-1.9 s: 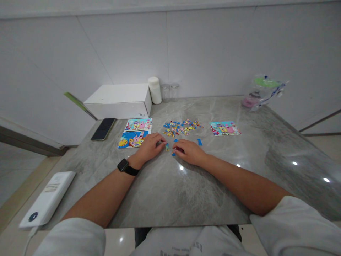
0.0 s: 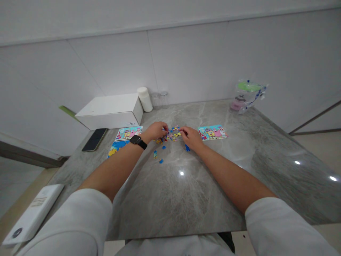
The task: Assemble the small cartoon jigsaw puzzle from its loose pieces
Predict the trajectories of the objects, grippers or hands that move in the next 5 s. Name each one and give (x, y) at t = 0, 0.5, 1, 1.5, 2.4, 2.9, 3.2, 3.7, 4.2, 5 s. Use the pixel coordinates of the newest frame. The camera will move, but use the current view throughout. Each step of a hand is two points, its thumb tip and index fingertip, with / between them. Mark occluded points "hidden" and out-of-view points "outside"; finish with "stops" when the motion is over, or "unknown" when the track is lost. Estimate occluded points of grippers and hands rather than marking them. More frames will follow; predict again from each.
small blue puzzle piece: (167, 132) (159, 140) (161, 146) (163, 149) (161, 147) (161, 148) hidden hidden hidden hidden
left hand: (166, 133)/(167, 132) (158, 141)/(158, 141) (162, 149)/(161, 146) (164, 152)/(164, 147) (161, 150)/(161, 145) (161, 153)/(164, 150) (163, 154)/(166, 150) (163, 155)/(166, 150) (162, 154)/(166, 150) (158, 153)/(164, 150)
right hand: (181, 132)/(178, 131) (181, 135)/(177, 133) (163, 148)/(161, 144) (166, 146)/(165, 143) (171, 147)/(169, 148) stops

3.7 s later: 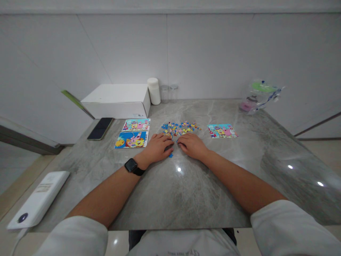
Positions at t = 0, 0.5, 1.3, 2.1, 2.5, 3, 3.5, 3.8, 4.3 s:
small blue puzzle piece: hidden hidden hidden hidden hidden hidden (182, 123) (181, 124) (179, 132)
left hand: (173, 150)/(175, 145) (172, 149)/(175, 145) (168, 147)/(174, 145) (166, 145)/(173, 143) (163, 139)/(168, 137) (164, 138)/(168, 137) (163, 136)/(167, 135) (163, 136)/(167, 135) (169, 137)/(171, 136)
right hand: (180, 145)/(177, 145) (179, 144)/(177, 145) (180, 143)/(178, 144) (184, 139)/(181, 139) (188, 125)/(187, 123) (187, 124)/(187, 122) (184, 125)/(183, 123) (183, 125)/(181, 124) (179, 134)/(178, 131)

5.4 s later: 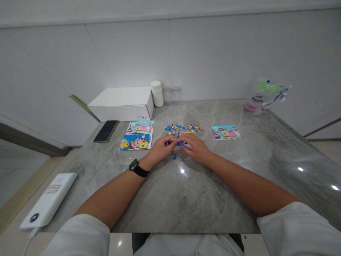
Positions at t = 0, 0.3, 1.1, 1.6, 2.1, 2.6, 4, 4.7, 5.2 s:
small blue puzzle piece: (179, 144) (181, 141) (189, 143) (188, 143) (187, 144) (188, 143) stops
left hand: (178, 143)/(175, 147) (177, 142)/(175, 145) (180, 152)/(182, 147) (181, 151)/(183, 146) (180, 151)/(182, 146) (178, 148)/(181, 144) (162, 136)/(161, 123) (166, 130)/(170, 128) (165, 128)/(168, 126)
right hand: (181, 146)/(175, 143) (182, 143)/(180, 142) (191, 143)/(190, 143) (189, 144)/(186, 143) (187, 146)/(184, 146) (187, 145)/(184, 145) (195, 134)/(192, 132) (194, 135)/(190, 132) (194, 134)/(189, 132)

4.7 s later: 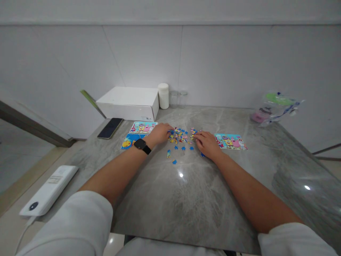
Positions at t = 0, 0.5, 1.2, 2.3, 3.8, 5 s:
small blue puzzle piece: hidden hidden (173, 131) (176, 132) (180, 143) (184, 147)
left hand: (169, 133)/(173, 131) (168, 131)/(171, 129) (172, 133)/(172, 132) (175, 135)/(173, 136) (173, 147)/(176, 145) (173, 153)/(180, 153)
right hand: (197, 140)/(192, 137) (196, 140)/(191, 137) (198, 139)/(193, 137) (176, 135)/(178, 136) (180, 143)/(181, 144) (185, 149)/(184, 147)

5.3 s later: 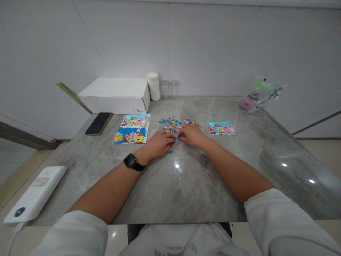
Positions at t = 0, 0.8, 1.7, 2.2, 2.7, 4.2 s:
small blue puzzle piece: (177, 137) (185, 130) (179, 139) (177, 138) (179, 138) (175, 137)
left hand: (170, 144)/(177, 143) (170, 144)/(178, 143) (172, 147)/(181, 144) (171, 146)/(178, 144) (167, 144)/(176, 142) (163, 137)/(172, 134)
right hand: (180, 139)/(179, 137) (186, 131)/(183, 131) (182, 141)/(180, 138) (179, 141)/(179, 139) (179, 140)/(180, 138) (178, 138)/(176, 137)

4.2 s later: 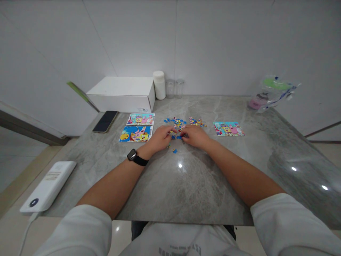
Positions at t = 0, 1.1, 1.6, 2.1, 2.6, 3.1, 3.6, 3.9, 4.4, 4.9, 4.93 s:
small blue puzzle piece: hidden hidden hidden hidden hidden (172, 119) (173, 119) (175, 124) (177, 129) stops
left hand: (168, 136)/(177, 134) (172, 137)/(175, 137) (167, 127)/(171, 129) (159, 110)/(161, 108) (171, 106)/(171, 104) (171, 120)/(172, 119) (172, 121)/(172, 121) (176, 125)/(175, 126) (177, 132)/(174, 133) (177, 129)/(175, 132) (177, 128)/(175, 131)
right hand: (183, 138)/(181, 137) (185, 137)/(183, 136) (186, 136)/(184, 135) (193, 122)/(191, 123) (197, 118)/(196, 119) (199, 117)/(197, 119) (196, 120)/(195, 121) (185, 125)/(184, 125) (178, 127)/(181, 131) stops

